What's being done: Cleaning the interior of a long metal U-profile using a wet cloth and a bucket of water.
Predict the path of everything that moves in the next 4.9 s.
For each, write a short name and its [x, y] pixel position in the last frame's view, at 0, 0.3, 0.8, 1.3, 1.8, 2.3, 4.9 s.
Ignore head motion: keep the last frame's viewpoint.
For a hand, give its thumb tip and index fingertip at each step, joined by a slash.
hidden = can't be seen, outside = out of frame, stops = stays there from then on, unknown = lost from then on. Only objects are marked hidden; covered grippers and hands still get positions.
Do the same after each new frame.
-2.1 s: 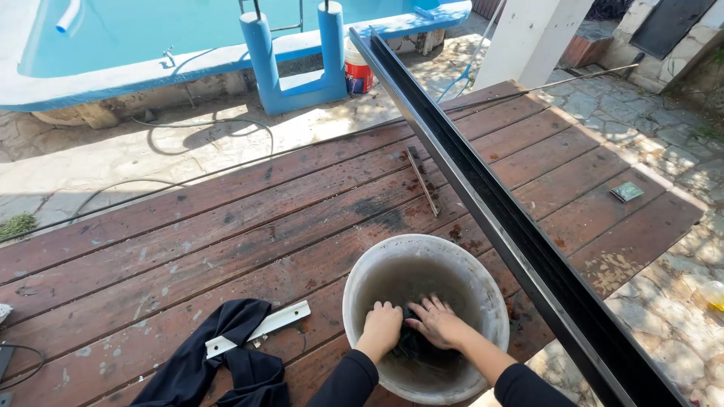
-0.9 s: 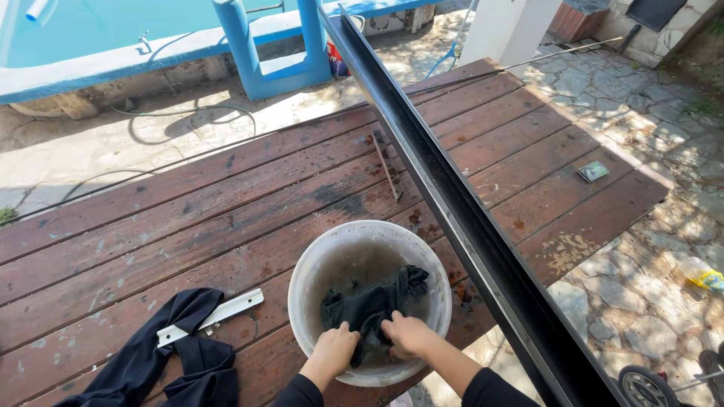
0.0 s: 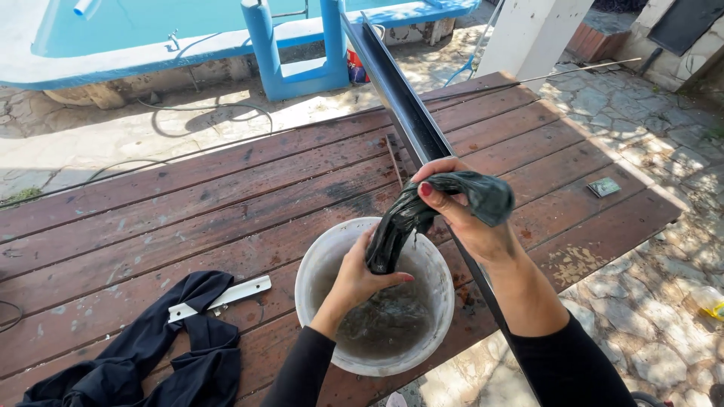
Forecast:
dark green wet cloth: [421, 206] [390, 254] [370, 274] [365, 255] [346, 265] [390, 267] hidden
left hand: [414, 281]/[381, 218] [367, 260]/[371, 270] [363, 280]/[356, 280] [384, 284]/[385, 275] [351, 257]/[366, 258] [403, 287]/[407, 282] unknown
right hand: [416, 185]/[418, 173] [417, 279]/[419, 246] [387, 292]/[367, 234] [382, 236]/[365, 216] [388, 317]/[362, 289] [391, 274]/[363, 241] [367, 251]/[356, 234]

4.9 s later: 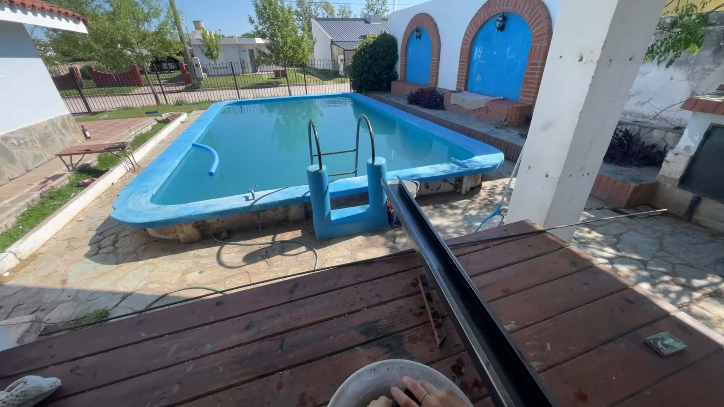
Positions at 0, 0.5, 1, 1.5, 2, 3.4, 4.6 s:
dark green wet cloth: hidden hidden hidden outside [398, 400] outside outside
right hand: outside/[392, 388] outside outside outside outside/[439, 376] outside outside

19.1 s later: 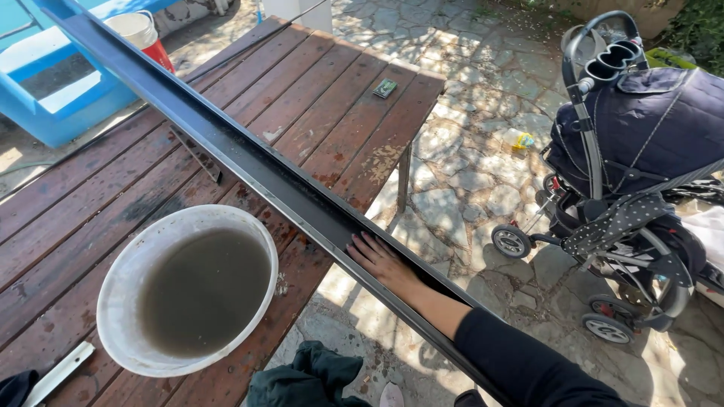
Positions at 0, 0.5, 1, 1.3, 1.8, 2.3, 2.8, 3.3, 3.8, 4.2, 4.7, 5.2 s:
dark green wet cloth: hidden hidden [312, 297] [310, 264] [315, 265] [316, 265] [314, 263] [317, 267] [318, 267] [320, 266] [315, 265] [313, 268]
right hand: [374, 267]/[351, 252] [378, 280]/[361, 254] [373, 266]/[352, 247] [364, 273]/[351, 249] [365, 266]/[341, 244] [359, 271]/[344, 247] [400, 303]/[393, 271] [425, 312]/[397, 287] [359, 266]/[343, 237] [396, 283]/[363, 255] [389, 280]/[368, 257] [385, 280]/[364, 255]

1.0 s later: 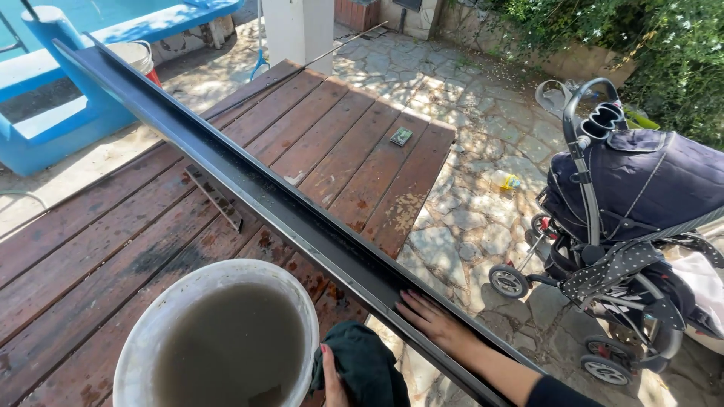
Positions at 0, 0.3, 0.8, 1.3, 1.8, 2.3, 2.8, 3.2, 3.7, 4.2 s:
dark green wet cloth: [362, 364] [362, 328] [364, 327] [363, 326] [361, 325] [367, 330] stops
left hand: [325, 344]/[348, 332] [354, 291]/[364, 312] [366, 290]/[373, 307] [365, 292]/[369, 307] [366, 294]/[363, 319] [376, 295]/[373, 320] [377, 297]/[372, 303] [378, 296]/[369, 300] [379, 297]/[377, 301] [382, 296]/[379, 309]
right hand: [419, 326]/[396, 305] [419, 336]/[398, 307] [410, 325]/[385, 301] [408, 332]/[389, 306] [454, 366]/[443, 331] [479, 376]/[448, 348] [405, 325]/[388, 295] [438, 341]/[406, 312] [434, 339]/[411, 314] [431, 340]/[411, 314]

